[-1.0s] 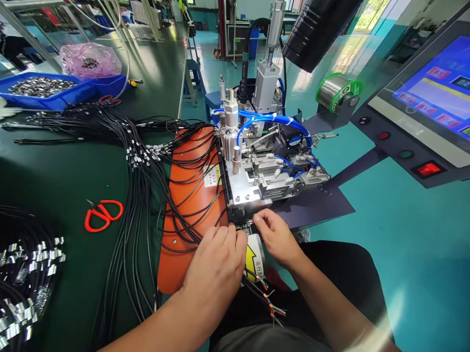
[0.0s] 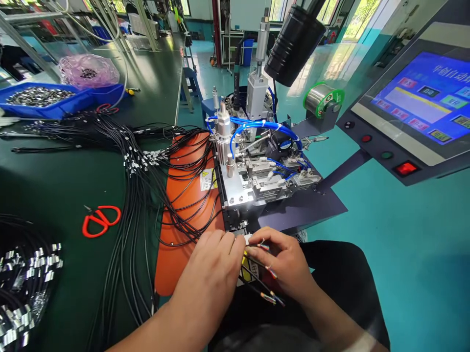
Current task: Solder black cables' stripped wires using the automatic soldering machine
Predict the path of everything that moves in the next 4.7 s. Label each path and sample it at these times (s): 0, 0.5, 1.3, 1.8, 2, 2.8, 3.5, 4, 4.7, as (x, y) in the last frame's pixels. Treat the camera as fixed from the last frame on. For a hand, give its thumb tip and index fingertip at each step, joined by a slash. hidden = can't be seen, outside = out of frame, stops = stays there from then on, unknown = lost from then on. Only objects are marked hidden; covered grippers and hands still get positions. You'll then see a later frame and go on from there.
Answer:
bunch of black cables with stripped ends: (251, 276) (252, 265) (249, 261) stops
black cable with stripped wires: (246, 244) (248, 235) (245, 233) (245, 233) (245, 233) (245, 233) (243, 230) (246, 232) (247, 232)
left hand: (228, 258)/(239, 256) (242, 245)/(243, 250) (242, 242)/(238, 254) (244, 241)/(239, 252) (244, 241)/(239, 252) (246, 242)/(240, 254) (242, 239)/(241, 248) (245, 241)/(243, 249) (240, 244)/(241, 254)
right hand: (250, 252)/(250, 247) (258, 238)/(259, 229) (262, 247)/(255, 229) (254, 238)/(249, 239) (255, 238)/(251, 240) (252, 232)/(252, 236) (249, 228)/(249, 233) (253, 237)/(254, 229) (255, 234)/(256, 235)

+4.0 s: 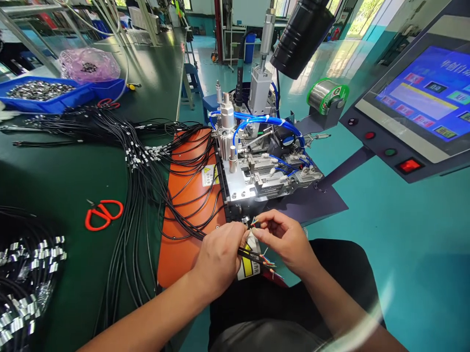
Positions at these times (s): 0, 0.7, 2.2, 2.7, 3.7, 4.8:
left hand: (247, 235)/(245, 243) (242, 238)/(243, 248) (240, 237)/(242, 245) (232, 234)/(245, 223) (231, 231)/(243, 223) (227, 234)/(241, 224)
right hand: (255, 232)/(256, 224) (257, 229)/(258, 230) (259, 218)/(260, 225) (256, 215)/(255, 222) (253, 214)/(252, 220) (252, 214)/(251, 222)

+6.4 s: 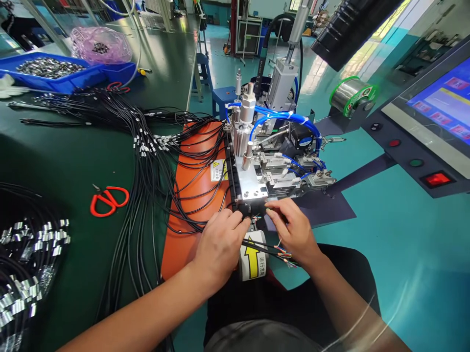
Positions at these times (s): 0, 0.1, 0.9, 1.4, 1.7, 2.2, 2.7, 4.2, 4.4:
left hand: (241, 229)/(249, 224) (241, 229)/(249, 224) (242, 229)/(248, 225) (243, 228)/(249, 224) (243, 228)/(249, 225) (241, 229)/(248, 225) (242, 229)/(248, 224) (232, 242)/(253, 220) (226, 243)/(242, 231)
right hand: (270, 212)/(264, 212) (268, 215)/(259, 211) (257, 214)/(260, 218) (271, 217)/(256, 214) (266, 215)/(256, 215) (262, 216)/(258, 220) (263, 215)/(262, 221) stops

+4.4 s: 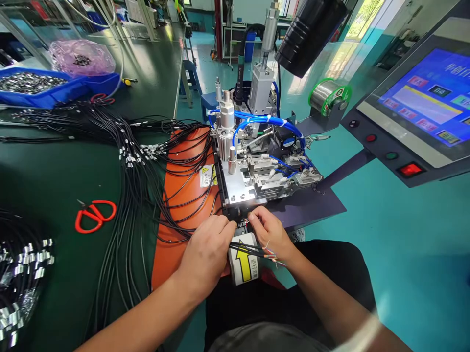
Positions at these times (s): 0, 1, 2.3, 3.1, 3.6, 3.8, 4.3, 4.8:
bunch of black cables with stripped ends: (246, 249) (245, 251) (246, 257) (245, 254) (243, 260) (243, 273) (247, 272) (247, 291)
left hand: (218, 248)/(234, 235) (215, 250)/(228, 242) (222, 254)/(245, 221) (220, 248)/(239, 227) (219, 236)/(227, 235) (219, 240)/(228, 231) (226, 259)/(237, 256) (228, 256)/(241, 256)
right hand: (251, 215)/(253, 225) (249, 227)/(248, 233) (254, 221)/(252, 227) (249, 215)/(250, 224) (251, 215)/(250, 225) (257, 228)/(253, 226) (247, 268)/(242, 267) (249, 244)/(249, 243)

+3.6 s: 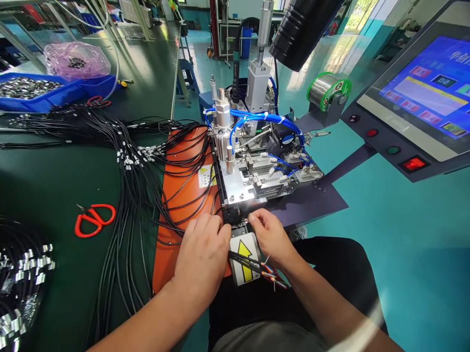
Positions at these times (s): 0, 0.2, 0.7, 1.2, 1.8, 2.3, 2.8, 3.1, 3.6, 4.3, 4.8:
bunch of black cables with stripped ends: (245, 261) (244, 274) (248, 273) (249, 293) (251, 268) (249, 253) (249, 255) (249, 256) (248, 257) (250, 260) (250, 262)
black cable with stripped wires: hidden hidden (244, 251) (247, 243) (252, 238) (246, 228) (244, 229) (244, 230) stops
left hand: (219, 238)/(227, 236) (220, 242)/(229, 232) (227, 261)/(238, 257) (229, 257)/(242, 257) (244, 244)/(252, 246) (244, 234)/(237, 245) (242, 235)/(236, 245) (242, 235)/(236, 246) (243, 236)/(235, 247) (245, 238)/(237, 249) (246, 239)/(239, 250)
right hand: (251, 215)/(251, 225) (257, 228)/(254, 226) (248, 269)/(243, 268) (249, 245)/(249, 244) (250, 244)/(254, 224) (265, 238)/(263, 220) (261, 245)/(254, 224) (261, 243)/(255, 221) (258, 237)/(253, 235) (258, 236)/(254, 238) (260, 233)/(259, 237)

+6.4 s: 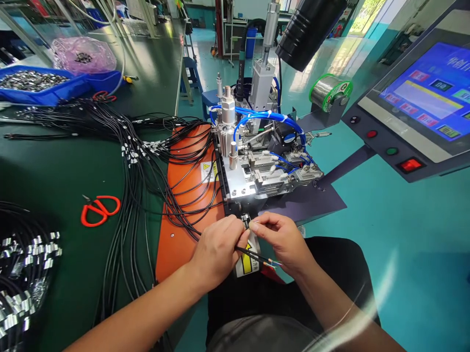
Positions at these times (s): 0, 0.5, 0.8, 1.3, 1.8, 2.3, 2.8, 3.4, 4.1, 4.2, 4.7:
bunch of black cables with stripped ends: (250, 254) (249, 252) (251, 250) (250, 249) (248, 243) stops
black cable with stripped wires: (247, 225) (246, 222) (247, 223) (247, 223) (244, 217) stops
left hand: (245, 232)/(239, 242) (247, 234)/(242, 242) (247, 231)/(240, 241) (240, 236)/(241, 240) (224, 233)/(239, 227) (222, 234)/(239, 224) (221, 237)/(238, 223) (217, 244)/(236, 223) (219, 238)/(237, 226) (218, 240)/(237, 227) (223, 233)/(238, 226)
right hand: (252, 226)/(252, 227) (249, 222)/(249, 225) (257, 222)/(255, 218) (256, 214)/(257, 223) (252, 211)/(252, 218) (251, 210)/(250, 218) (251, 210)/(250, 219) (250, 210)/(249, 219) (248, 220)/(250, 230) (249, 218)/(251, 228) (254, 214)/(254, 222)

